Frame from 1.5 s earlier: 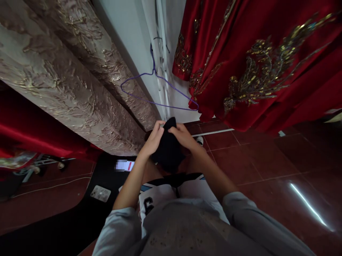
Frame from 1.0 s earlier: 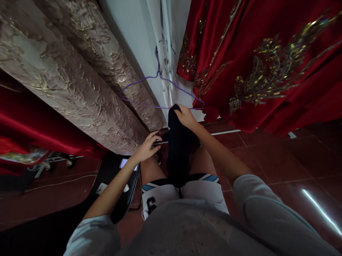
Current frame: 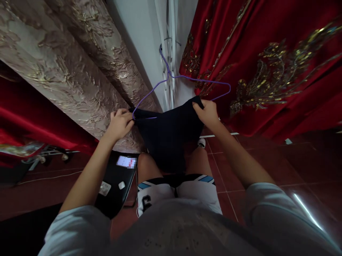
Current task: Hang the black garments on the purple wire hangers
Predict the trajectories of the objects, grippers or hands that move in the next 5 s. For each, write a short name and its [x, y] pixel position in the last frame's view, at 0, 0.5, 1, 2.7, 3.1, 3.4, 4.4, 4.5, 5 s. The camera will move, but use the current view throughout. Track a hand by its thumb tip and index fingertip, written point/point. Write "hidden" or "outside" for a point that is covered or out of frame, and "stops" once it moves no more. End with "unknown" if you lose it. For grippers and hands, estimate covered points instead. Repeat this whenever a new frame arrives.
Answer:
black garment: [168, 134] [173, 136] [175, 135] [184, 119] [173, 120] [165, 169] [172, 126] [172, 123] [175, 118]
purple wire hanger: [174, 91] [174, 91] [174, 91] [168, 78] [140, 91] [164, 136] [176, 80] stops
left hand: [134, 122]/[135, 123] [136, 135]/[141, 133] [134, 129]/[135, 130] [145, 95]/[146, 96] [141, 90]/[139, 95] [188, 123]/[185, 129] [146, 133]/[144, 129] [149, 135]/[147, 132] [168, 144]/[163, 137]
right hand: [194, 103]/[201, 111] [196, 104]/[204, 110] [196, 106]/[205, 111] [243, 76]/[218, 83] [208, 98]/[184, 107] [175, 129]/[173, 107] [188, 116]/[195, 103] [180, 125]/[184, 121] [176, 141]/[179, 151]

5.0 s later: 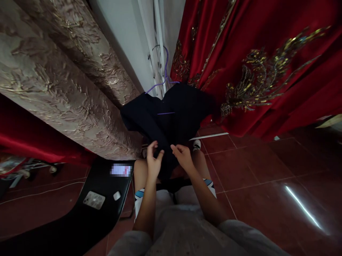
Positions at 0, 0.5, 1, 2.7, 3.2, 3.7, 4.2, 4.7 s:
black garment: [168, 122] [166, 126] [172, 122] [166, 132] [173, 124] [173, 122] [164, 134] [157, 143]
purple wire hanger: [166, 87] [166, 87] [166, 87] [166, 87] [167, 86] [160, 84] [150, 95] [135, 120]
left hand: [163, 149]/[158, 142] [180, 145]/[178, 148] [156, 100]/[154, 100] [134, 113]/[135, 108] [137, 102]/[141, 96] [139, 94]/[137, 95] [145, 90]/[156, 93] [118, 115]/[115, 108]
right hand: [171, 146]/[174, 156] [170, 93]/[169, 104] [167, 117]/[170, 124] [185, 113]/[188, 117] [216, 97]/[213, 101] unknown

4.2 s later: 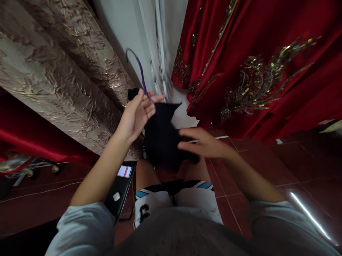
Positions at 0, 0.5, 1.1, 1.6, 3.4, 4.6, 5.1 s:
black garment: [163, 137] [156, 145] [169, 127] [166, 123] [179, 120] [163, 137] [174, 126]
purple wire hanger: [151, 100] [136, 122] [161, 96] [161, 96] [161, 96] [166, 100] [159, 91]
left hand: [146, 94]/[156, 98] [120, 118]/[118, 111] [160, 138]/[163, 134] [158, 147]/[149, 141] [146, 126]/[146, 131] [130, 116]/[133, 109] [134, 103]/[135, 99]
right hand: [182, 140]/[180, 140] [179, 110]/[181, 117] [204, 121]/[210, 120] [167, 149]/[167, 160] [167, 133]/[166, 139] [181, 119]/[185, 125] unknown

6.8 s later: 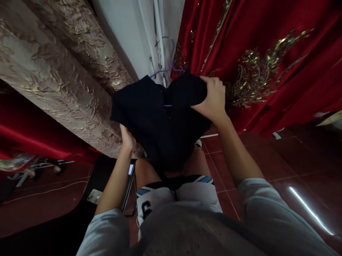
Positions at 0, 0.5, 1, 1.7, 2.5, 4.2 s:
black garment: [165, 117] [167, 123] [171, 118] [173, 123] [176, 143] [176, 121]
purple wire hanger: [170, 75] [168, 86] stops
left hand: [120, 121]/[132, 113] [144, 133]/[141, 128] [172, 146]/[171, 149] [169, 105]/[171, 106] [167, 125]/[167, 126] [145, 102]/[143, 97]
right hand: [190, 102]/[200, 81] [172, 132]/[175, 131] [170, 141]/[174, 149] [173, 106]/[173, 116] [167, 139]/[167, 133] [211, 91]/[202, 97]

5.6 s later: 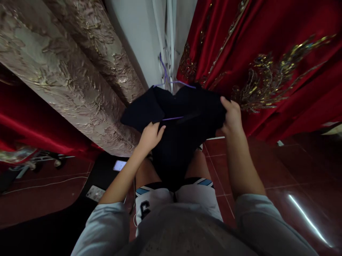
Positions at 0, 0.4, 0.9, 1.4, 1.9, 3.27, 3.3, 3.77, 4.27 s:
black garment: [174, 124] [175, 117] [174, 117] [173, 118] [173, 119] [176, 130] [175, 131] [173, 146] [170, 145]
left hand: [164, 127]/[165, 120] [172, 138]/[170, 133] [171, 140]/[171, 141] [172, 149]/[172, 151] [171, 122]/[167, 110] [148, 118]/[146, 122] [151, 119]/[149, 122] [166, 137]/[169, 133] [154, 157]/[148, 160]
right hand: [222, 95]/[216, 100] [179, 143]/[177, 150] [173, 148]/[176, 147] [172, 144]/[171, 152] [176, 105]/[175, 116] [180, 136]/[178, 140] [182, 136]/[179, 141] [168, 121]/[171, 123] [175, 112]/[170, 111]

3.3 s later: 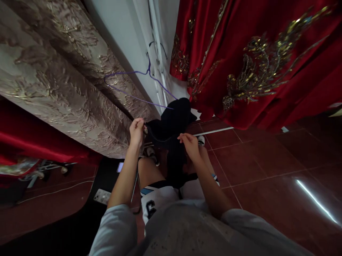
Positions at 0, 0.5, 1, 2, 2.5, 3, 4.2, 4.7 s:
black garment: [172, 129] [171, 144] [169, 144] [182, 121] [183, 120] [174, 121] [142, 170] [160, 113]
purple wire hanger: [144, 89] [144, 89] [144, 89] [158, 85] [159, 84] [157, 83] [157, 131] [163, 69]
left hand: [145, 119]/[145, 122] [162, 136]/[165, 132] [153, 157]/[149, 161] [136, 96]/[139, 98] [138, 99]/[139, 99] [131, 94]/[133, 96] [170, 122]/[174, 110] [133, 120]/[137, 115]
right hand: [179, 134]/[177, 138] [163, 119]/[167, 122] [170, 109]/[165, 109] unknown

